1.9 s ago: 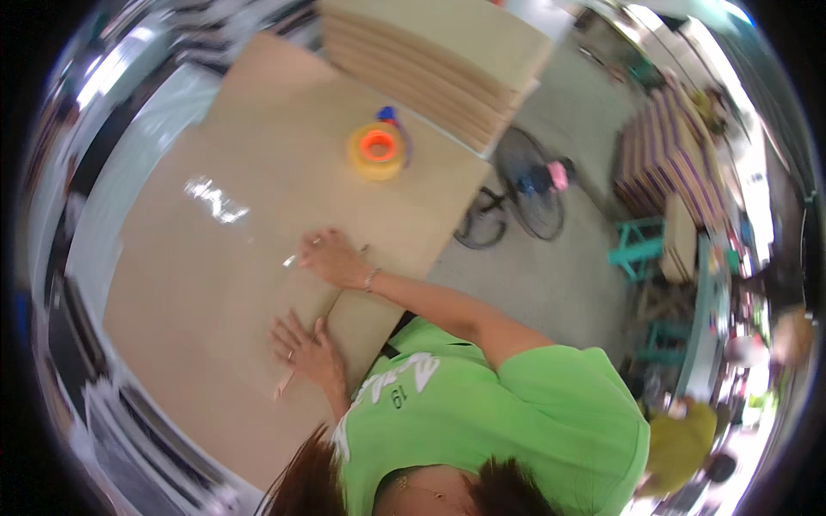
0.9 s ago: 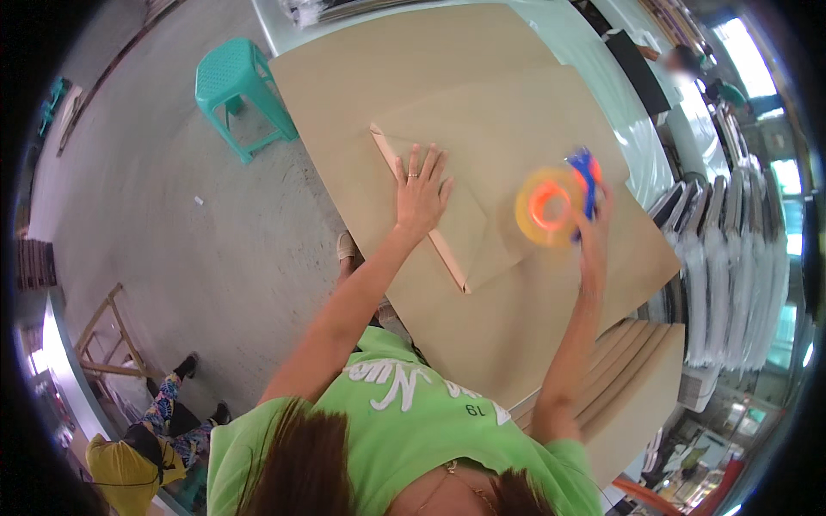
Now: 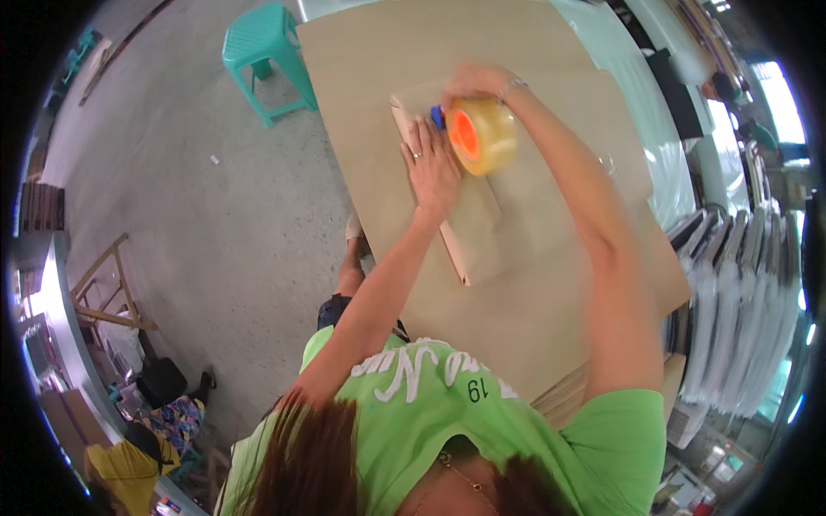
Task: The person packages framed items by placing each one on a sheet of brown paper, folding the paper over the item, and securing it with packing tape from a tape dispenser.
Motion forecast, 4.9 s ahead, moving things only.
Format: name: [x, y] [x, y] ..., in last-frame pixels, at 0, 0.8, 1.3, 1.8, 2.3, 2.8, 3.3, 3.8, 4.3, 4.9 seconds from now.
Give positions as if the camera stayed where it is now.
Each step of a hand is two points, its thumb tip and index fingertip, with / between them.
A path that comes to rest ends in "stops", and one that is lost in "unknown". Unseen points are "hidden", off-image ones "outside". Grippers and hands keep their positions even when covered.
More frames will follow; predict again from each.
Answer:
blue and orange tape dispenser with tape roll: [476, 133] [472, 83] [474, 127] [473, 187] [469, 182] [471, 159] [475, 152] [491, 184] [533, 313] [540, 346]
left hand: [442, 146]/[424, 120] [451, 143]/[423, 119] [446, 142]/[417, 121] [440, 136]/[421, 113] [475, 127]/[465, 145] [450, 88]/[442, 89] [427, 83]/[420, 70] [460, 201]/[437, 171] [463, 202]/[444, 172] [431, 92]/[435, 78]
right hand: [449, 109]/[459, 106] [450, 56]/[455, 49] [456, 105]/[461, 102] [477, 188]/[483, 152] [473, 187]/[476, 152] [470, 165]/[476, 137] [467, 137]/[464, 124] [483, 166]/[489, 162] [521, 298]/[521, 286] [559, 352]/[558, 338]

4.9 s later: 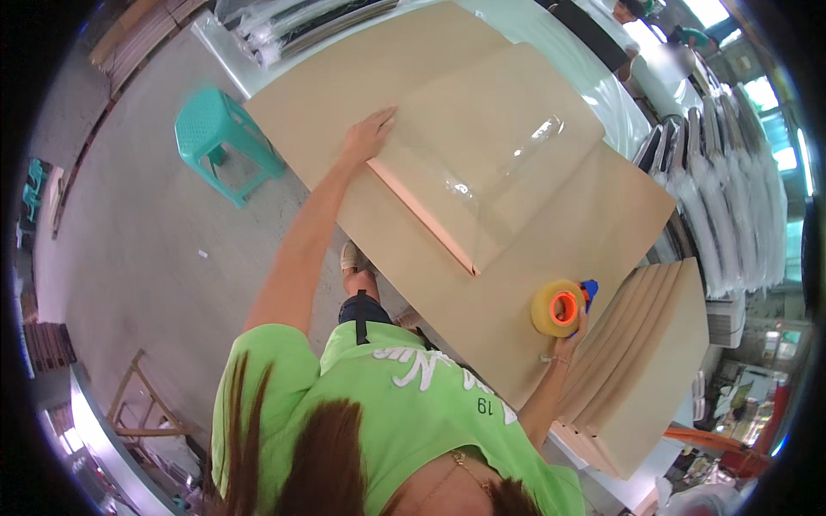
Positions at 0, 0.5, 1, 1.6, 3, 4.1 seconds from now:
framed item wrapped in brown paper: [484, 152] [479, 135] [471, 122] [443, 124] [438, 122] [427, 138]
left hand: [389, 122]/[387, 108] [376, 120]/[382, 112] [488, 35]/[500, 46] [321, 90]/[330, 87] [308, 122]/[350, 115] [323, 163]/[327, 140]
right hand: [583, 307]/[577, 296] [514, 249]/[534, 246] [357, 165]/[390, 160] [490, 172]/[510, 171] [464, 240]/[452, 190] [431, 251]/[448, 248]

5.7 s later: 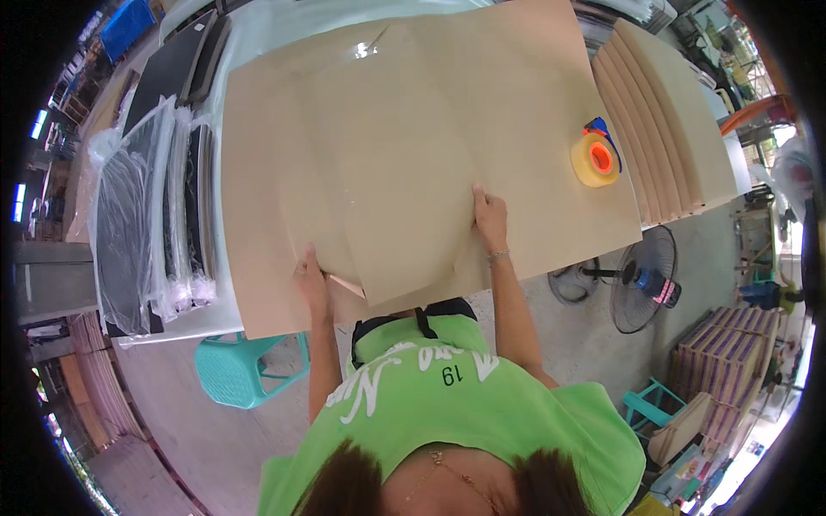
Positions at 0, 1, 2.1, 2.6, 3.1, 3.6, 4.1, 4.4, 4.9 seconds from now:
framed item wrapped in brown paper: [381, 148] [371, 158] [344, 149] [342, 149] [356, 145] [367, 133] [361, 144] stops
left hand: [308, 244]/[319, 261] [384, 167]/[387, 137] [333, 254]/[313, 215] [340, 284]/[328, 256] [360, 274]/[367, 251] [350, 235]/[345, 232] [347, 210]/[341, 215] stops
right hand: [474, 187]/[477, 212] [400, 151]/[389, 123] [406, 229]/[391, 178] [410, 230]/[389, 178] [418, 225]/[392, 182] [485, 206]/[477, 168] [434, 195]/[440, 192] [474, 206]/[473, 175] [459, 205]/[457, 193]

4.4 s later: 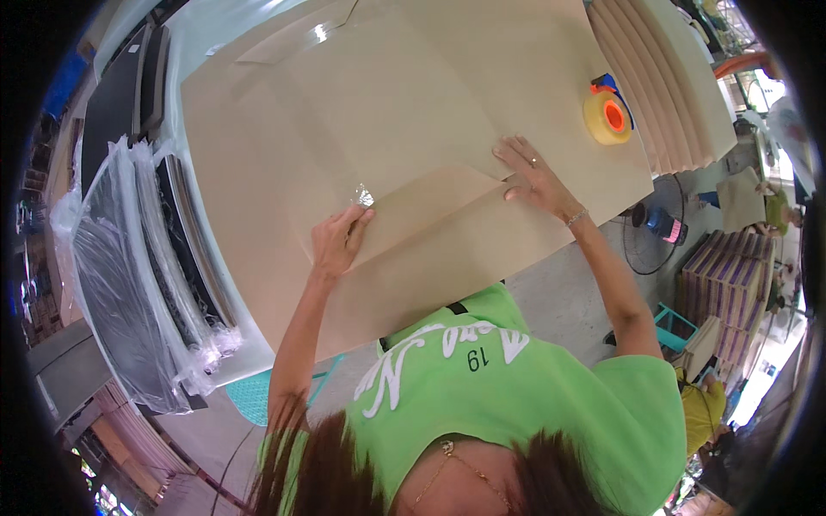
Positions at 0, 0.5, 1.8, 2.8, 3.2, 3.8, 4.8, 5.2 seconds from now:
framed item wrapped in brown paper: [368, 132] [369, 131] [376, 117] [381, 127] [382, 122] [374, 127] [352, 143] [366, 133]
large sheets of brown paper: [407, 144] [407, 144] [407, 144] [420, 125] [421, 127] [421, 127] [396, 142] [403, 133]
left hand: [368, 213]/[362, 217] [360, 213]/[355, 215] [354, 251]/[347, 231] [405, 227]/[412, 195] [403, 225]/[408, 195] [403, 227]/[408, 196] [403, 232]/[417, 195] [406, 223]/[416, 190]
right hand: [503, 183]/[498, 150] [486, 183]/[482, 171] [441, 169]/[449, 167] [593, 208]/[619, 205] [581, 203]/[617, 196] [579, 201]/[614, 191] [592, 201]/[620, 191] [585, 200]/[606, 207]

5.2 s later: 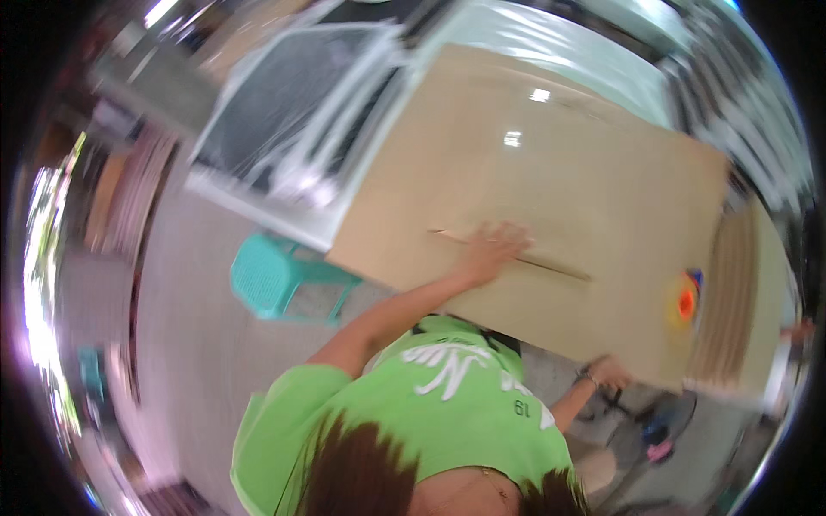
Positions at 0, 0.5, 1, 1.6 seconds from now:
large sheets of brown paper: [536, 213] [551, 225] stops
left hand: [498, 256]/[523, 239] [491, 253]/[513, 235] [497, 259]/[512, 236] [528, 237]/[498, 209]
right hand: [621, 357]/[632, 374] [619, 351]/[628, 355] [636, 326]/[663, 348] [683, 288]/[688, 279]

